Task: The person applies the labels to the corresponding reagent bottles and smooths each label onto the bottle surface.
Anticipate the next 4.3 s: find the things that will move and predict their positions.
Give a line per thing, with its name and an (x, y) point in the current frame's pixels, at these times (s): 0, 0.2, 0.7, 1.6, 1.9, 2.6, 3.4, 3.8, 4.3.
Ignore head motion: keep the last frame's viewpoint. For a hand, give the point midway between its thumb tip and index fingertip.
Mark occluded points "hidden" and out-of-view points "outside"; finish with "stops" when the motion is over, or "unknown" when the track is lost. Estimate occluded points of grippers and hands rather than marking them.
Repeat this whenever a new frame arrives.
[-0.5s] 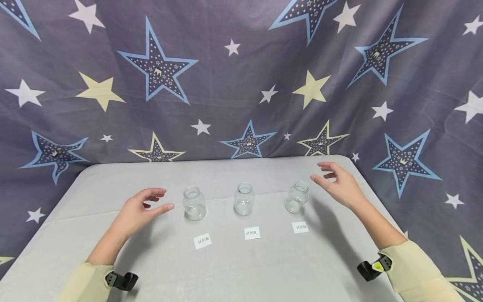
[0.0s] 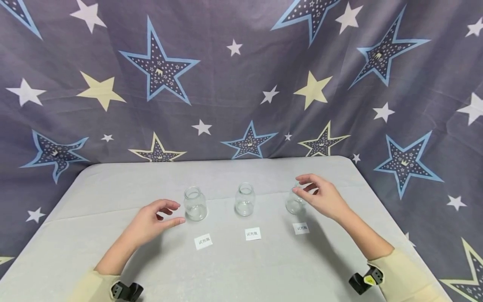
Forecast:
white printed label: (203, 242) (203, 242) (203, 242) (203, 242) (202, 241) (203, 242) (208, 235) (210, 231) (213, 225)
left hand: (178, 212) (180, 217) (186, 227) (195, 241) (195, 243) (194, 243) (195, 240) (197, 237) (199, 231)
right hand: (290, 184) (281, 189) (256, 205) (219, 229) (208, 236) (202, 241) (208, 235) (209, 232) (214, 222)

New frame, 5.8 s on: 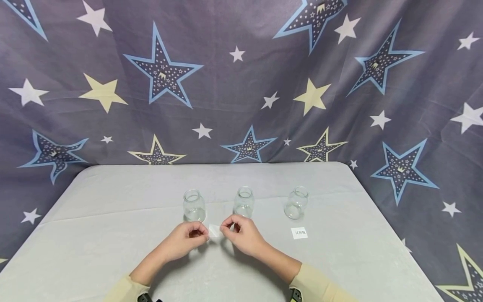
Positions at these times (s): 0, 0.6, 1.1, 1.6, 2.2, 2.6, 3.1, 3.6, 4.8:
white printed label: (216, 231) (221, 224) (224, 222) (223, 224) (221, 225) (219, 225) (214, 225) (210, 225) (205, 223)
blank white backing paper: (212, 234) (212, 232) (209, 234) (201, 240) stops
left hand: (204, 237) (201, 237) (196, 240) (188, 246) (187, 243) (197, 231) (205, 225) (203, 223) (194, 221)
right hand: (217, 228) (223, 223) (228, 220) (227, 222) (225, 223) (221, 222) (214, 224) (208, 229) (209, 222)

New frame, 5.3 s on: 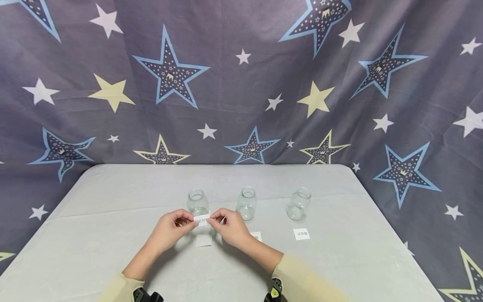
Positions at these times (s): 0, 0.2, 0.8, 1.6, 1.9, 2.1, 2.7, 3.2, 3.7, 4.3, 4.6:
left hand: (191, 222) (189, 221) (187, 217) (187, 216) (187, 215) (186, 213) (187, 205) stops
right hand: (205, 219) (203, 219) (201, 215) (201, 213) (201, 213) (202, 209) (198, 204) (202, 203) (201, 206) (204, 206) (207, 208)

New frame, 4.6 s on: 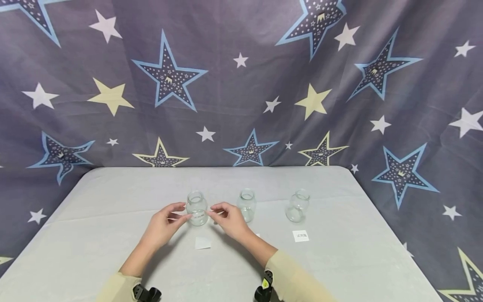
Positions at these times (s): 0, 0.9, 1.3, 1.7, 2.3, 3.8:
left hand: (184, 209) (204, 224) (222, 229) (234, 233) (241, 240) (240, 236)
right hand: (206, 211) (222, 225) (237, 228) (248, 233) (247, 239) (247, 233)

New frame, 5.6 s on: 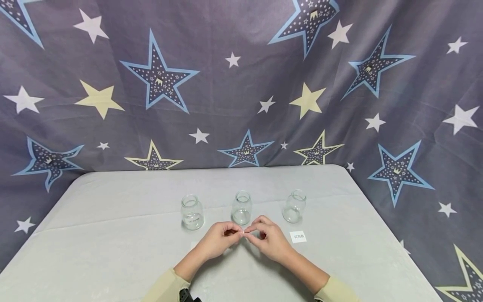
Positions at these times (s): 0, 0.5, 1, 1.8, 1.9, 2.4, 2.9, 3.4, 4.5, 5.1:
white printed label: (246, 232) (247, 229) (251, 225) (257, 222) (258, 221) (257, 223) (253, 227) (251, 229) (246, 228) (247, 226)
left hand: (239, 234) (238, 234) (235, 236) (235, 236) (235, 237) (234, 243) (231, 245) (231, 239) (238, 226) (236, 227)
right hand: (240, 233) (247, 228) (252, 224) (260, 220) (260, 220) (259, 222) (255, 225) (252, 226) (242, 232) (241, 233)

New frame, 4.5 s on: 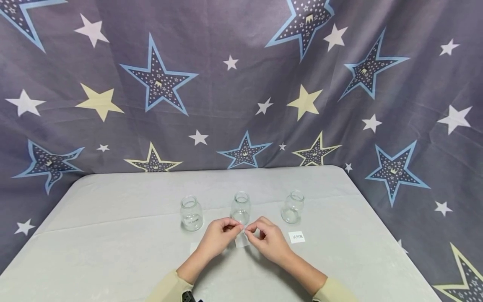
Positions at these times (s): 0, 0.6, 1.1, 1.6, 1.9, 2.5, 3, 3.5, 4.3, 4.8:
white printed label: (244, 228) (245, 226) (245, 224) (244, 222) (244, 221) (242, 219) (243, 218) stops
left hand: (237, 227) (235, 227) (234, 224) (233, 222) (233, 222) (231, 221) (230, 220) (230, 219) (230, 208) (229, 209)
right hand: (241, 232) (240, 233) (241, 231) (246, 221) (245, 220) (244, 219) (244, 218) (245, 216) (240, 207) (246, 207)

